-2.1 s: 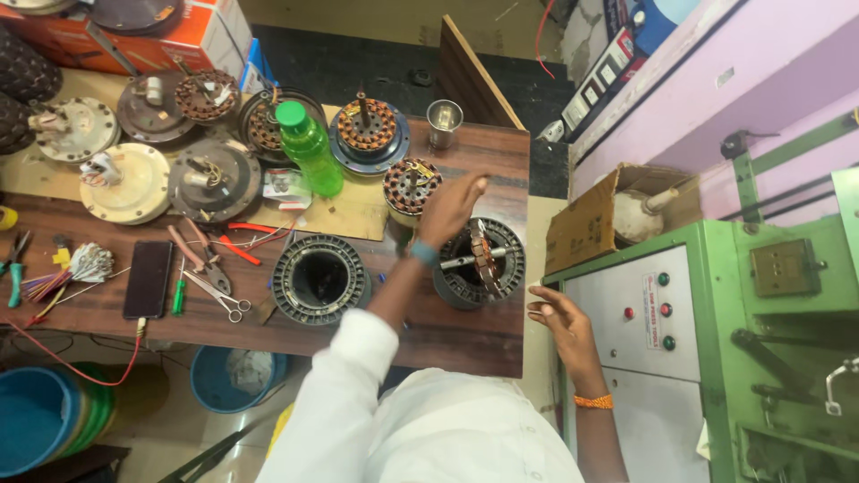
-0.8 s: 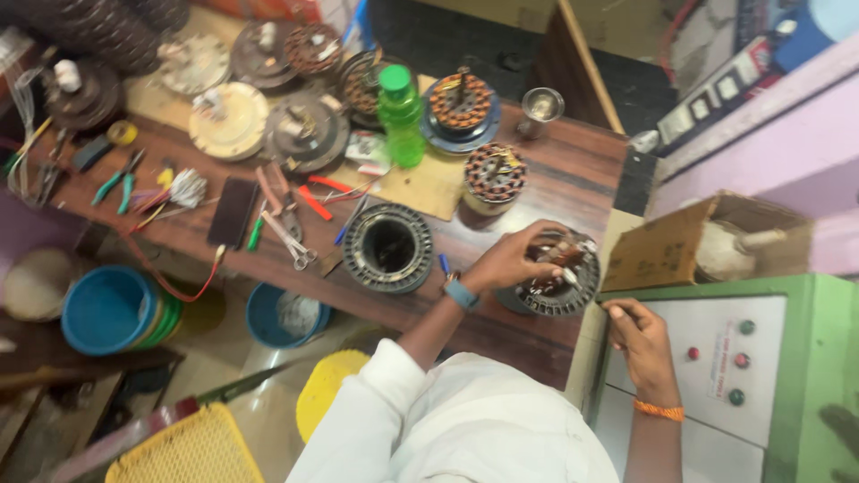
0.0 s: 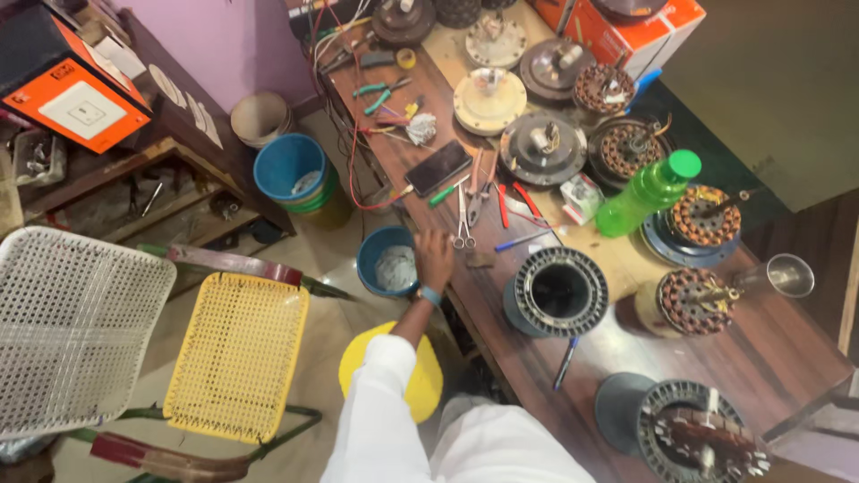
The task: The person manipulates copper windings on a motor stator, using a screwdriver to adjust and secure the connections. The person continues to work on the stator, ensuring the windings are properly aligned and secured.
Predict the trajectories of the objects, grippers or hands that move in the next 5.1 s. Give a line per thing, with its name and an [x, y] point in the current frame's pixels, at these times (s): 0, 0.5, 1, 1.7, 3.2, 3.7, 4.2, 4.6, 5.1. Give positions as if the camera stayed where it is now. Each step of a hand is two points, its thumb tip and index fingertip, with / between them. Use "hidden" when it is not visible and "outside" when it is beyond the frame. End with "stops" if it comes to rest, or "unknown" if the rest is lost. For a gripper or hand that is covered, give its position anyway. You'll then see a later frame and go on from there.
copper-wound stator with steel shaft: [707, 439] [707, 439] [707, 439] [678, 415] stops
green-handled screwdriver: [448, 190] [446, 180] [626, 439] [780, 445] [741, 446] [742, 429] [732, 427] [734, 427] [732, 439]
left hand: [456, 227]/[448, 223] [446, 180]/[435, 177] [614, 451]/[623, 418] [650, 404]/[664, 377] [680, 426]/[691, 406] [681, 429]/[694, 409] [681, 427]/[695, 407] [681, 426]/[697, 408] [687, 423]/[699, 397]
right hand: [675, 462]/[668, 460] outside outside/[690, 480] [770, 447]/[820, 438] [712, 434]/[719, 423] stops

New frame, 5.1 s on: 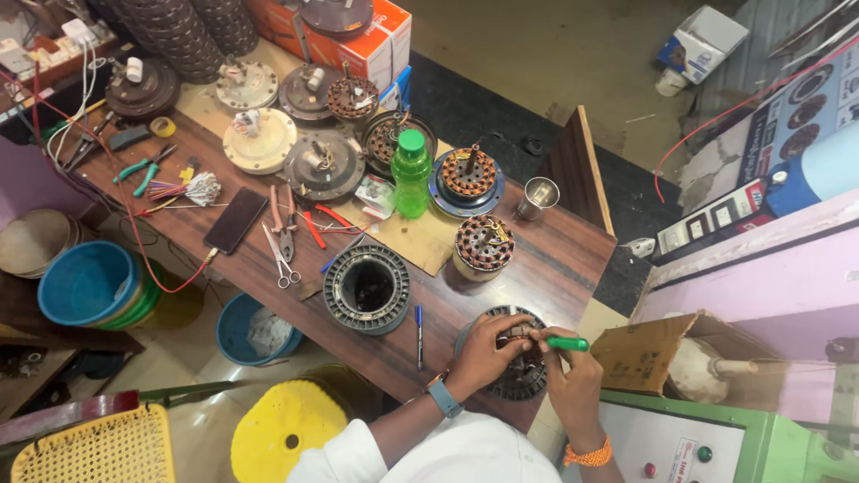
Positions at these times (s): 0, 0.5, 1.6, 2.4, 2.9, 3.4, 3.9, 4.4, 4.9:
copper-wound stator with steel shaft: [518, 343] [515, 382] [517, 397] [527, 405] [526, 401] [529, 399] [531, 388] [527, 355] [514, 357]
green-handled screwdriver: [558, 342] [616, 414] [594, 432] [589, 415] [602, 445] [580, 418] [649, 389] [545, 314] [545, 314]
left hand: [530, 347]/[530, 321] [524, 403]/[521, 363] [526, 426]/[527, 398] [531, 436]/[536, 410] [538, 429]/[543, 401] [539, 428]/[544, 401] [542, 411]/[547, 378] [526, 361]/[531, 327] [509, 365]/[500, 306]
right hand: [542, 342]/[543, 333] [582, 407]/[590, 398] [560, 424]/[564, 421] [558, 405]/[562, 400] [566, 431]/[575, 430] [562, 414]/[560, 413] [605, 379]/[613, 369] [551, 323]/[556, 322] [526, 425]/[537, 407]

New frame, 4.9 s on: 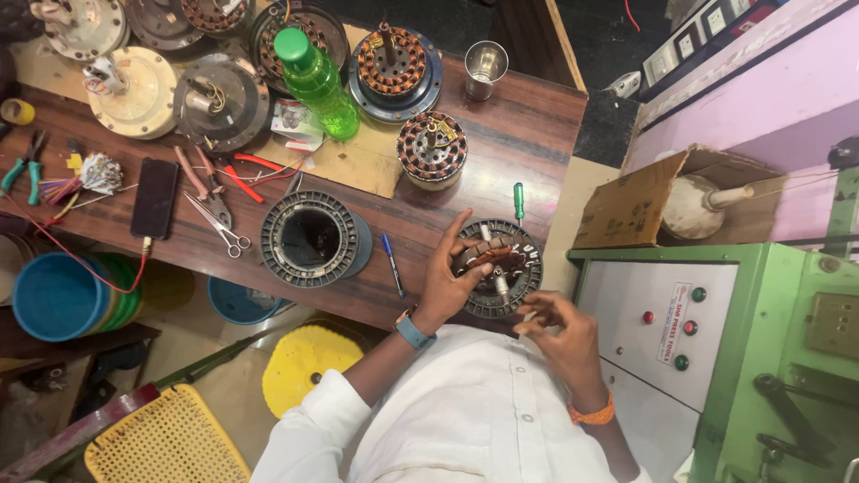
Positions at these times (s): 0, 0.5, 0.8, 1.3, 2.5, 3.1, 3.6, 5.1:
copper-wound stator with steel shaft: [494, 258] [498, 251] [501, 250] [500, 250] [503, 255] [502, 253] [510, 260] [514, 256]
left hand: [490, 267]/[468, 208] [491, 270]/[471, 206] [494, 266]/[483, 210] [506, 263]/[491, 203] [516, 257]/[507, 234] [513, 258]/[503, 228] [506, 235]/[508, 194] [533, 266]/[524, 240]
right hand: [517, 320]/[526, 299] [515, 295]/[527, 291] [516, 275]/[525, 266] [524, 283]/[522, 284] [563, 277]/[558, 270] [515, 220]/[516, 224] [515, 223]/[523, 218] [526, 282]/[529, 277]

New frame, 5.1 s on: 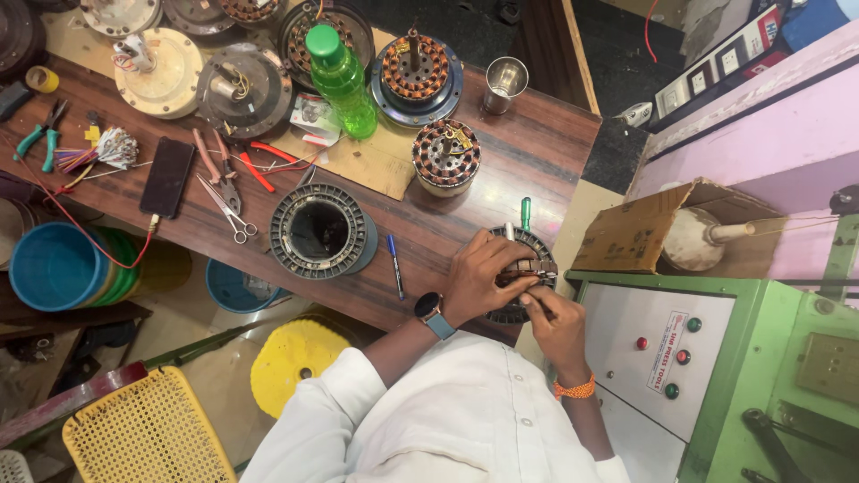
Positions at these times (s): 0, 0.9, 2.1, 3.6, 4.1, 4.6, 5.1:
left hand: [535, 280]/[529, 253] [529, 266]/[527, 244] [515, 240]/[514, 195] [532, 278]/[538, 244] [534, 272]/[533, 252] [536, 264]/[530, 241] [525, 238]/[514, 206]
right hand: [526, 295]/[529, 291] [569, 250]/[570, 244] [525, 233]/[532, 227] [544, 290]/[547, 288] [566, 263]/[569, 258] [542, 233]/[544, 228] [533, 229]/[537, 223]

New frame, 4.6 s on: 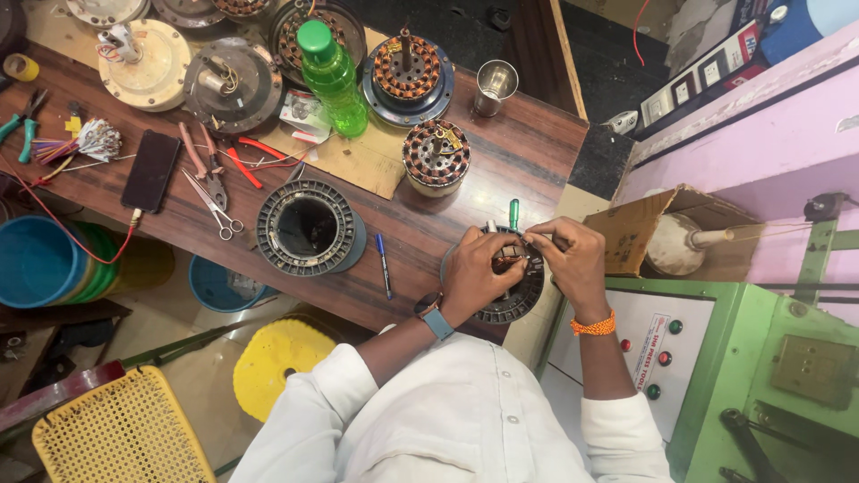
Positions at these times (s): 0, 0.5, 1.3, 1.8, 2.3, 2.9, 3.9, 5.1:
left hand: [524, 265]/[518, 242] [513, 239]/[503, 208] [509, 257]/[515, 241] [512, 247]/[519, 230] [523, 247]/[527, 229] [527, 264]/[518, 241] [503, 241]/[486, 203] [526, 273]/[514, 252]
right hand: [530, 235]/[532, 230] [522, 231]/[525, 225] [513, 281]/[516, 284] [523, 269]/[526, 276] [519, 273]/[524, 281] [548, 257]/[554, 254] [503, 229]/[512, 221] [553, 267]/[558, 260]

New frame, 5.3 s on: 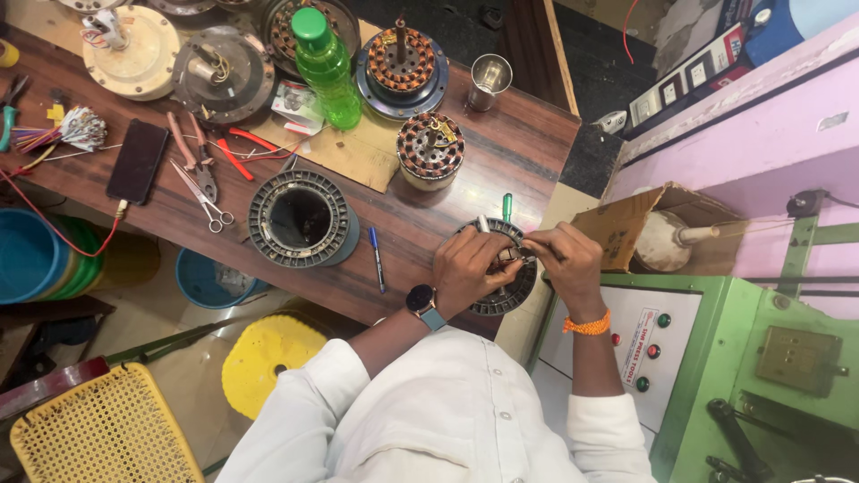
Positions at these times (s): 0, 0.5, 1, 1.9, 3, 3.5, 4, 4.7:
left hand: [518, 262]/[507, 243] [488, 228]/[475, 205] [487, 245]/[482, 200] [510, 259]/[500, 238] [486, 246]/[485, 212] [507, 275]/[501, 241] [509, 258]/[500, 240] [486, 234]/[480, 209]
right hand: [525, 241]/[532, 236] [494, 224]/[504, 215] [502, 270]/[510, 261] [543, 259]/[544, 257] [501, 251]/[509, 245] [526, 272]/[529, 275] [527, 237]/[529, 236] [497, 235]/[502, 227]

